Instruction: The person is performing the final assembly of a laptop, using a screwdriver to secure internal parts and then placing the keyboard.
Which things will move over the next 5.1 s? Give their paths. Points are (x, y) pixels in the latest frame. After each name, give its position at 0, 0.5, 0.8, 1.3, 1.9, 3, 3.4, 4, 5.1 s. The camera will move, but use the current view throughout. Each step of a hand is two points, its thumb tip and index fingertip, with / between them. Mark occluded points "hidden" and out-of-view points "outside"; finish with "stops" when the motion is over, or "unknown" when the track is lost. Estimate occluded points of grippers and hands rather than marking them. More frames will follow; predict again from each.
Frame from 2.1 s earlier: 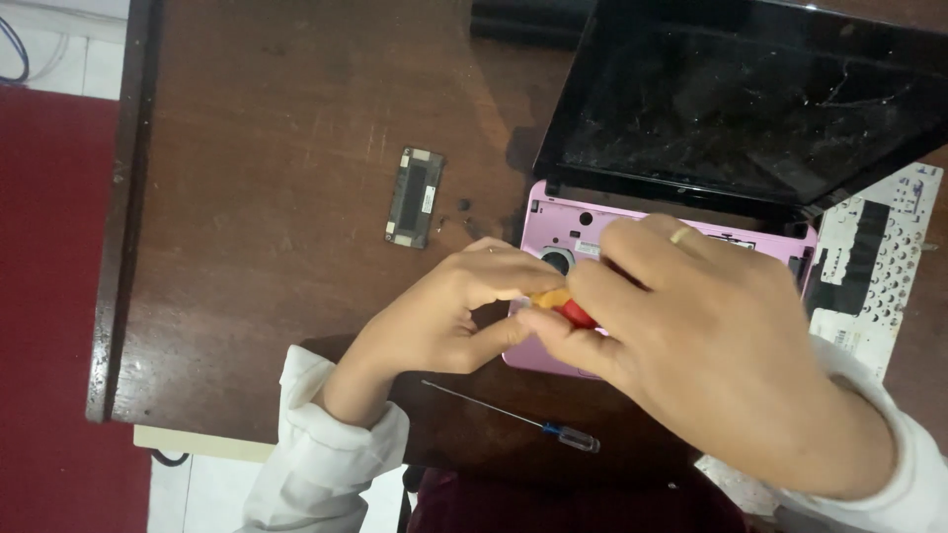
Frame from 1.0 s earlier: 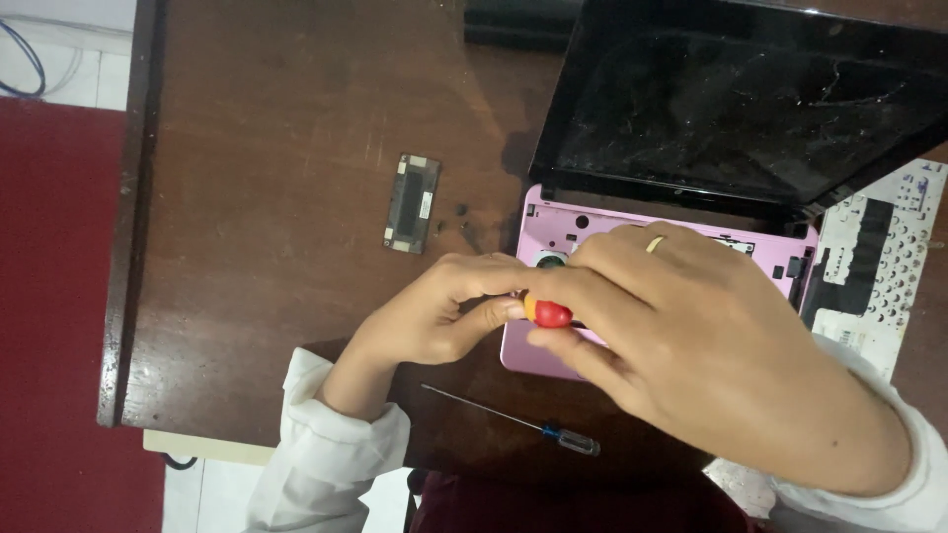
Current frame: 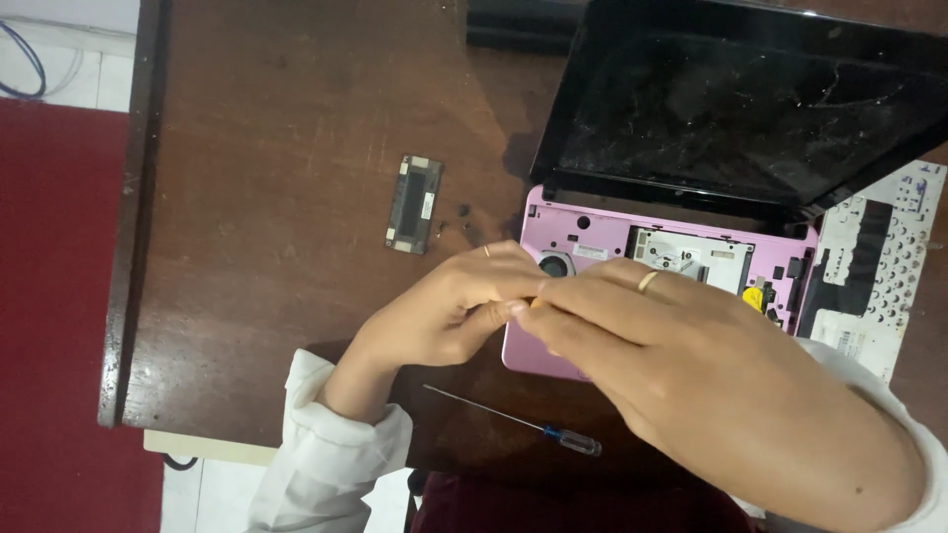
orange screwdriver with red cap: (536, 302) (540, 307) (559, 315) (549, 323) (551, 292) (536, 308) hidden hidden (698, 353)
left hand: (529, 311)/(563, 317) (546, 316)/(543, 304) (537, 313)/(568, 309) (538, 298)/(572, 310) (552, 306)/(552, 285) (532, 331)/(537, 305) (531, 300)/(549, 315) (518, 344)/(546, 309) (583, 340)/(585, 223)
right hand: (586, 345)/(532, 318) (495, 316)/(566, 294) (548, 355)/(566, 281) (535, 351)/(579, 323) (516, 337)/(563, 253) (499, 314)/(601, 342) (602, 344)/(534, 343) (498, 300)/(528, 347) (656, 347)/(650, 327)

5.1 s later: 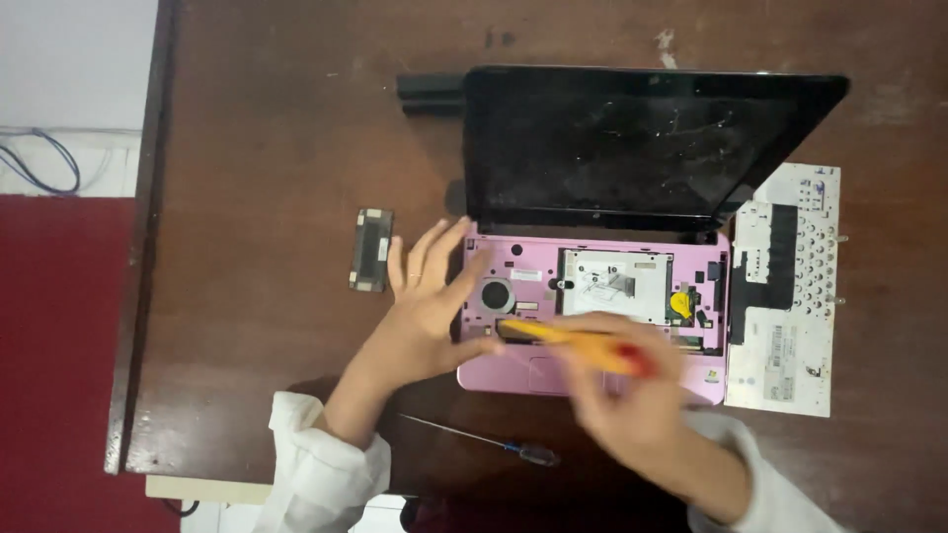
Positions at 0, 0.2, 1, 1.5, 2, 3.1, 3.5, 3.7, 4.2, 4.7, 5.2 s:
orange screwdriver with red cap: (590, 346) (872, 345) (801, 362) (770, 356) (765, 368) (743, 360) (730, 342) (711, 346) (748, 337) (742, 350) (726, 333)
left hand: (508, 349)/(497, 247) (545, 326)/(551, 292) (592, 347)/(565, 273) (594, 397)/(561, 270) (598, 388)/(565, 269) (597, 388)/(566, 274) (597, 389)/(569, 275) (606, 386)/(570, 273) (718, 331)/(732, 336) (732, 360)/(734, 332) (715, 351)/(737, 331)
right hand: (555, 345)/(549, 329) (861, 325)/outside (780, 343)/(875, 363) (795, 372)/(740, 334) (712, 364)/(815, 381) (709, 341)/(769, 355) (695, 343)/(726, 340) (701, 361)/(710, 367) (806, 340)/(737, 331) (743, 389)/(728, 331) (763, 385)/(723, 339)

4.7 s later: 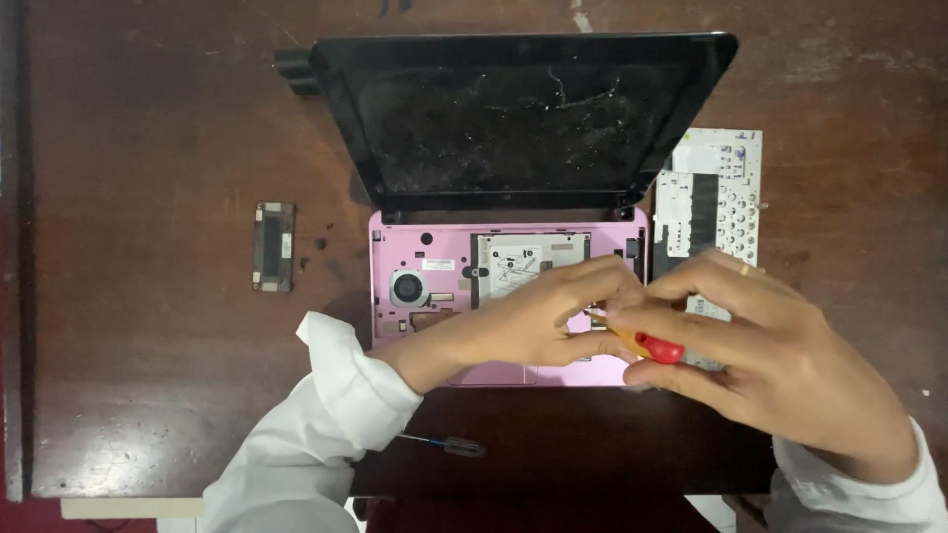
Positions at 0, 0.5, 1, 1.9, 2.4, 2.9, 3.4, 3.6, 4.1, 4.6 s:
orange screwdriver with red cap: (637, 341) (622, 323) (631, 335) (625, 333) (628, 323) (623, 319) (621, 328) (624, 322) (633, 324) (650, 317)
left hand: (633, 350)/(636, 320) (617, 340)/(638, 319) (613, 334)/(626, 315) (616, 352)/(636, 324) (617, 347)/(637, 321) (622, 352)/(634, 319) (620, 351)/(634, 321) (627, 349)/(634, 311) (629, 353)/(627, 313) (609, 340)/(646, 298)
right hand: (635, 383)/(614, 324) (651, 380)/(610, 333) (669, 369)/(614, 324) (655, 395)/(622, 357) (664, 382)/(624, 339) (657, 378)/(622, 328) (666, 377)/(623, 345) (666, 360)/(618, 339) (655, 367)/(610, 307) (684, 358)/(672, 346)

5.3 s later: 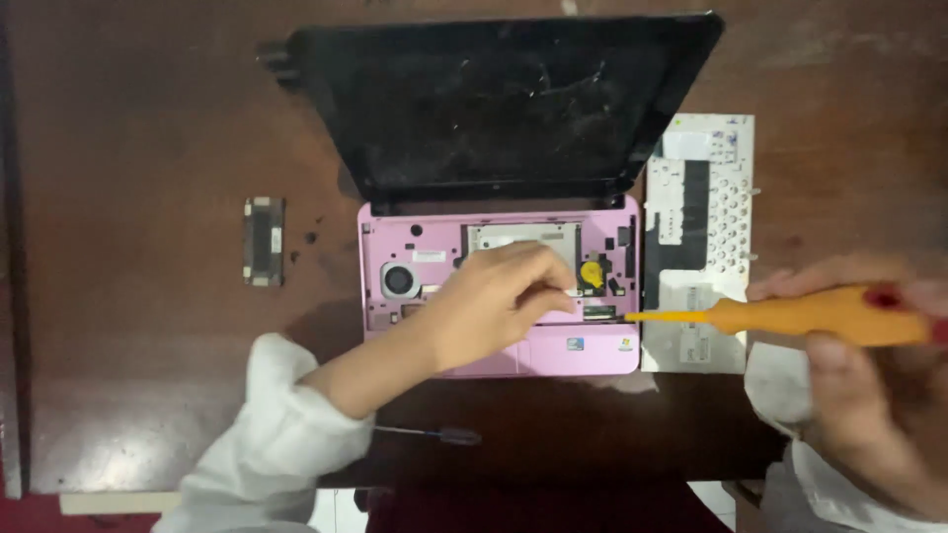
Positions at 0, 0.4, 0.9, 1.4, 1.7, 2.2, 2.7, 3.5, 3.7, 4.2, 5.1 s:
orange screwdriver with red cap: (785, 315) (638, 328) (602, 349) (561, 343) (566, 338) (528, 321) (505, 332) (532, 308) (536, 318) (522, 317) (535, 313)
left hand: (569, 306)/(559, 298) (514, 260)/(511, 269) (508, 279)/(517, 264) (508, 261)/(516, 253) (510, 259)/(517, 253) (506, 257)/(516, 251) (504, 296)/(529, 287) (525, 315)/(543, 285) (530, 324)/(542, 303) (538, 328)/(536, 298) (539, 327)/(543, 296)
right hand: (794, 341)/(788, 311) (641, 347)/(662, 324) (584, 355)/(623, 341) (549, 352)/(568, 337) (548, 337)/(576, 330) (517, 345)/(524, 316) (513, 385)/(517, 394) (554, 332)/(516, 294) (537, 359)/(509, 304) (541, 358)/(512, 311) (544, 339)/(520, 290)

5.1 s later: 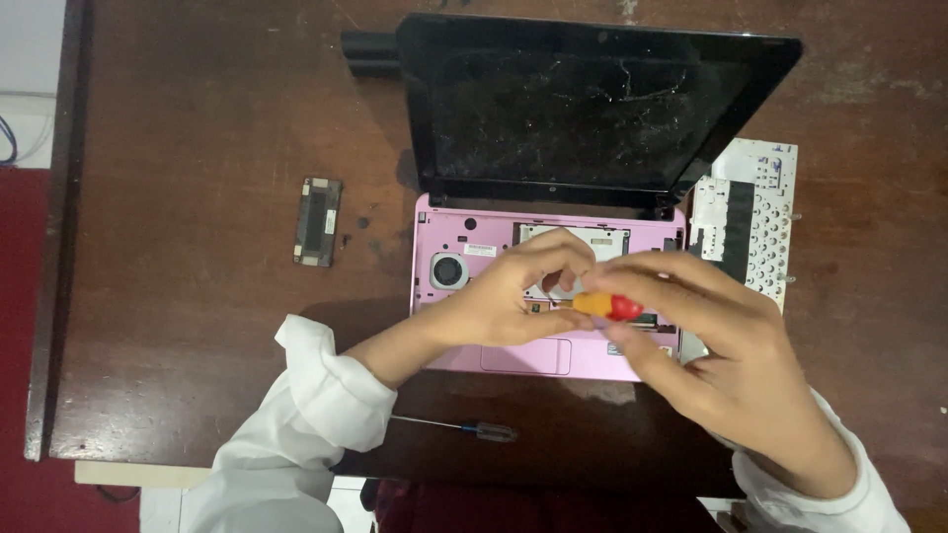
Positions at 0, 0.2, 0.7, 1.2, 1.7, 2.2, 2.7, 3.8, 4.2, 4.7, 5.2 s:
orange screwdriver with red cap: (597, 303) (595, 307) (588, 306) (597, 302) (591, 300) (586, 297) (614, 316) (711, 333) (732, 335) (748, 335) (709, 327)
left hand: (591, 321)/(598, 291) (595, 328)/(597, 290) (595, 330)/(600, 297) (592, 318)/(595, 288) (592, 320)/(593, 292) (587, 322)/(582, 286) (531, 294)/(560, 246) (580, 317)/(574, 312) (592, 306)/(577, 310) (603, 355)/(597, 290) (600, 352)/(592, 296)
right hand: (615, 325)/(595, 276) (607, 333)/(591, 286) (607, 334)/(590, 294) (610, 326)/(591, 273) (594, 328)/(587, 268) (582, 316)/(580, 272) (655, 337)/(635, 329) (745, 344)/(778, 350) (767, 345)/(816, 329) (723, 321)/(810, 324) (683, 320)/(733, 314)

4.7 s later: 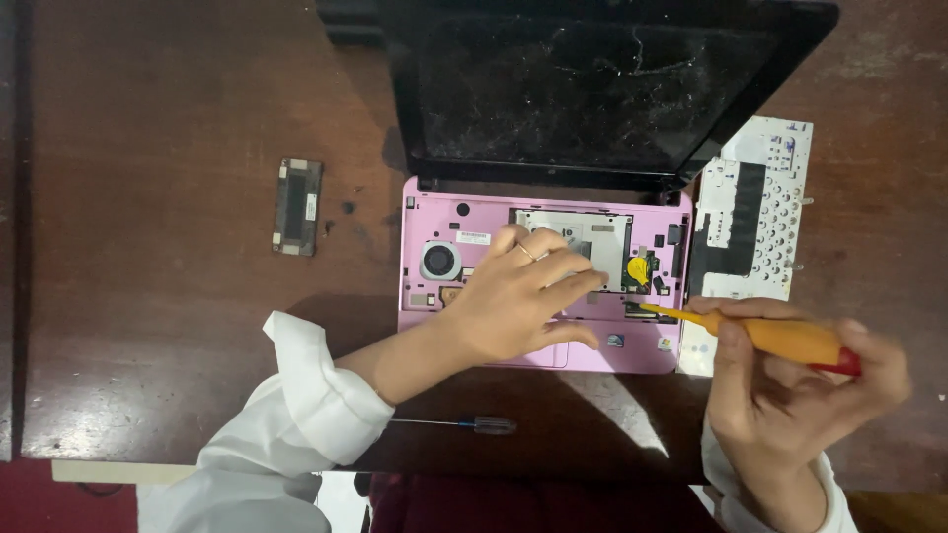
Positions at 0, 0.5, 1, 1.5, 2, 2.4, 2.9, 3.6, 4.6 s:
orange screwdriver with red cap: (763, 335) (720, 324) (688, 311) (694, 308) (712, 309) (664, 298) (684, 322) (687, 329) (659, 317)
left hand: (604, 349)/(599, 281) (601, 345)/(593, 287) (639, 344)/(662, 272) (678, 322)/(705, 292) (685, 342)/(718, 306) (673, 331)/(712, 288) (663, 330)/(680, 310) (661, 325)/(688, 303) (541, 264)/(544, 273)
right hand: (735, 318)/(833, 327) (690, 315)/(748, 313) (682, 333)/(738, 312) (738, 364)/(706, 279) (673, 309)/(803, 369) (754, 362)/(676, 301) (685, 383)/(687, 273) (693, 389)/(680, 292) (690, 356)/(678, 334)

